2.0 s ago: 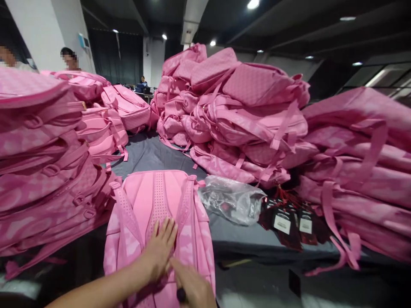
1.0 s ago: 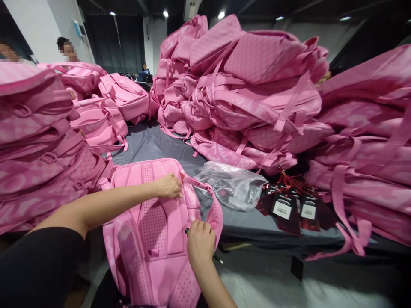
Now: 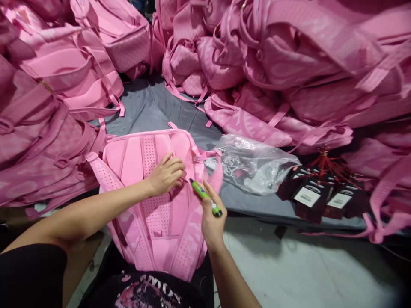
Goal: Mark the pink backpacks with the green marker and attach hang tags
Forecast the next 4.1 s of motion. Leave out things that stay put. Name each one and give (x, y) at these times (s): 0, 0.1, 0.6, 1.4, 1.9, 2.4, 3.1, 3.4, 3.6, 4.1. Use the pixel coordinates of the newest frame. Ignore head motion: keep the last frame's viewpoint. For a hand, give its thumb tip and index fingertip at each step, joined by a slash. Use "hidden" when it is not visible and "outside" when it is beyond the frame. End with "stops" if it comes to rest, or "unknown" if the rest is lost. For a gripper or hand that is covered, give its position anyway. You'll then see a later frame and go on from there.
pink backpack: (156, 204) (156, 202) (155, 194) (153, 191) (153, 192) (154, 188) (154, 188) (153, 187) (153, 189) (154, 193)
green marker: (205, 198) (214, 207) (213, 185) (201, 169) (208, 173) (195, 165) (200, 167) (202, 170) (210, 173) (212, 182)
right hand: (207, 196)/(201, 184) (215, 207)/(210, 191) (201, 175)/(201, 182) (189, 169)/(195, 181) (196, 169)/(197, 176) (186, 168)/(198, 175) (189, 167)/(195, 176) (192, 168)/(193, 175) (195, 169)/(196, 176) (197, 176)/(197, 181)

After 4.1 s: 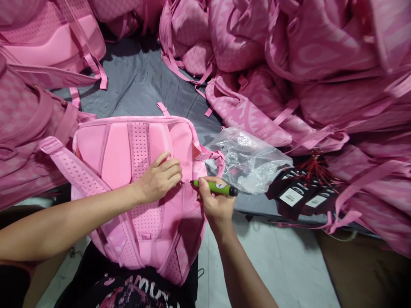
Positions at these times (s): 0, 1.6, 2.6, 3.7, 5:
pink backpack: (143, 197) outside (171, 267) (157, 250) (169, 238)
green marker: (214, 187) hidden (168, 267) (171, 179) (173, 176)

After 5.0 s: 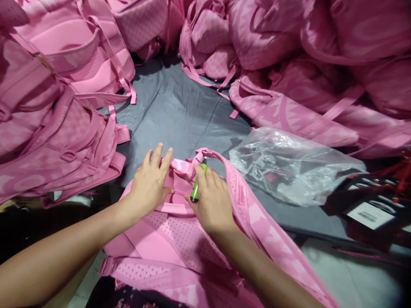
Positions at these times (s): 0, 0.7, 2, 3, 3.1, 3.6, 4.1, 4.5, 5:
pink backpack: (196, 244) (192, 237) (185, 231) (184, 230) (179, 229) (179, 233) (190, 245) (203, 258) (198, 255)
green marker: (198, 181) (204, 187) (199, 206) (192, 204) (185, 203) (186, 205) (194, 212) (175, 243) (176, 238)
left hand: (169, 186)/(171, 151) (178, 186)/(189, 152) (172, 181)/(181, 153) (171, 179)/(180, 155) (170, 179)/(180, 155) (171, 178)/(180, 154) (164, 193)/(177, 153) (143, 207)/(157, 160) (137, 202)/(137, 160)
right hand: (192, 192)/(194, 165) (193, 192)/(200, 168) (187, 203)/(181, 197) (181, 199)/(177, 197) (180, 200)/(175, 198) (182, 198)/(177, 198) (185, 204)/(181, 202) (166, 236)/(160, 231) (167, 233)/(160, 227)

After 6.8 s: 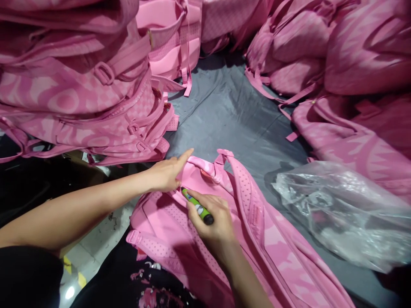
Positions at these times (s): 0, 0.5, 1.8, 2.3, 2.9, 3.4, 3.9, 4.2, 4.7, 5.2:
pink backpack: (226, 240) (223, 240) (213, 248) (211, 240) (220, 234) (210, 242) (245, 295) (245, 295) (221, 255) (208, 237)
green marker: (197, 206) (205, 207) (215, 213) outside hidden hidden outside outside hidden hidden
black tag with pink emblem: hidden hidden hidden hidden hidden hidden (333, 288) (281, 253) (214, 198) (204, 202)
left hand: (179, 182)/(192, 150) (179, 182)/(192, 151) (181, 180)/(193, 151) (182, 175)/(191, 150) (183, 180)/(194, 152) (186, 176)/(192, 150) (295, 267)/(278, 254) (254, 240)/(254, 245) (183, 203)/(176, 168) (180, 199)/(177, 172)
right hand: (193, 205)/(189, 194) (200, 207)/(194, 199) (208, 211)/(203, 203) outside (330, 222)/(329, 221) outside/(386, 263) outside/(404, 293) (309, 269)/(291, 267) (236, 206)/(217, 199) (212, 202)/(207, 207)

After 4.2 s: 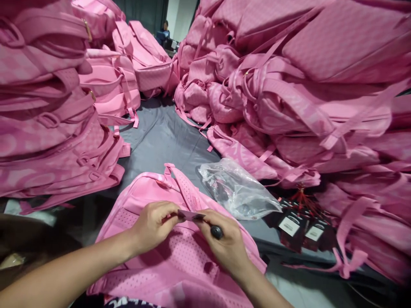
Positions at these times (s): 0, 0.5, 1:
pink backpack: (177, 250) (170, 243) (162, 234)
black tag with pink emblem: (191, 216) (160, 201) (157, 208)
left hand: (179, 216)/(181, 220) (140, 214)/(130, 185) (137, 211)/(131, 188)
right hand: (200, 218)/(194, 221) (175, 201)/(162, 201) (162, 205)/(160, 211)

